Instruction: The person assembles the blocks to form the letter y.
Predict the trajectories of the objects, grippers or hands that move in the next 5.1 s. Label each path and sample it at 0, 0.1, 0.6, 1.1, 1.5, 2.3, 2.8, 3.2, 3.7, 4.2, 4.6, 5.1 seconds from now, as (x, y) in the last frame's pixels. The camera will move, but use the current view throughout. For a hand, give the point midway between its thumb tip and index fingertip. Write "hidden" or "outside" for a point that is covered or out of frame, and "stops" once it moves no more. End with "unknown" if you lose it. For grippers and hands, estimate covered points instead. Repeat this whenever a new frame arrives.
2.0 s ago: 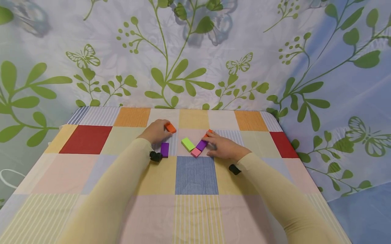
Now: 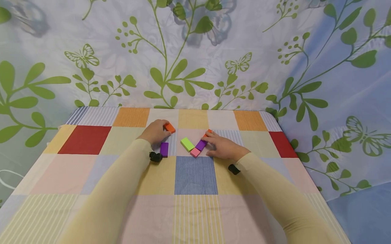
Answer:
orange block: (170, 127) (170, 127) (173, 129) (178, 132) (179, 133) stops
left hand: (172, 129) (172, 129) (176, 130) (180, 132) stops

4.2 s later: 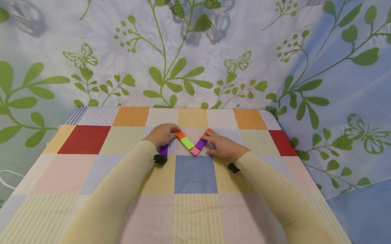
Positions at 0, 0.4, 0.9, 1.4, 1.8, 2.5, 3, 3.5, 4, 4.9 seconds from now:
purple block: (164, 149) (164, 149) (164, 149) (164, 149) (164, 149) (164, 149) (164, 149) (164, 148) (164, 149) (175, 155)
left hand: (181, 134) (181, 134) (181, 134) (180, 134) (177, 133) (166, 147) (164, 150) (165, 150) (166, 151) (176, 155)

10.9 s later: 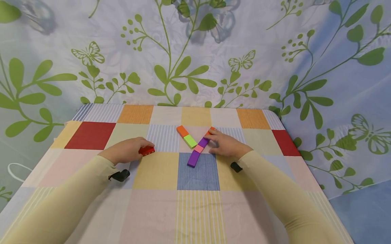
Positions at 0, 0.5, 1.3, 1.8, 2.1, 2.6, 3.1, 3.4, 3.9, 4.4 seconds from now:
red block: (147, 150) (148, 153) (154, 157) (168, 166) (178, 173) (185, 176) (186, 175) stops
left hand: (150, 152) (151, 154) (158, 158) (172, 167) (182, 173) (189, 177) (191, 178) stops

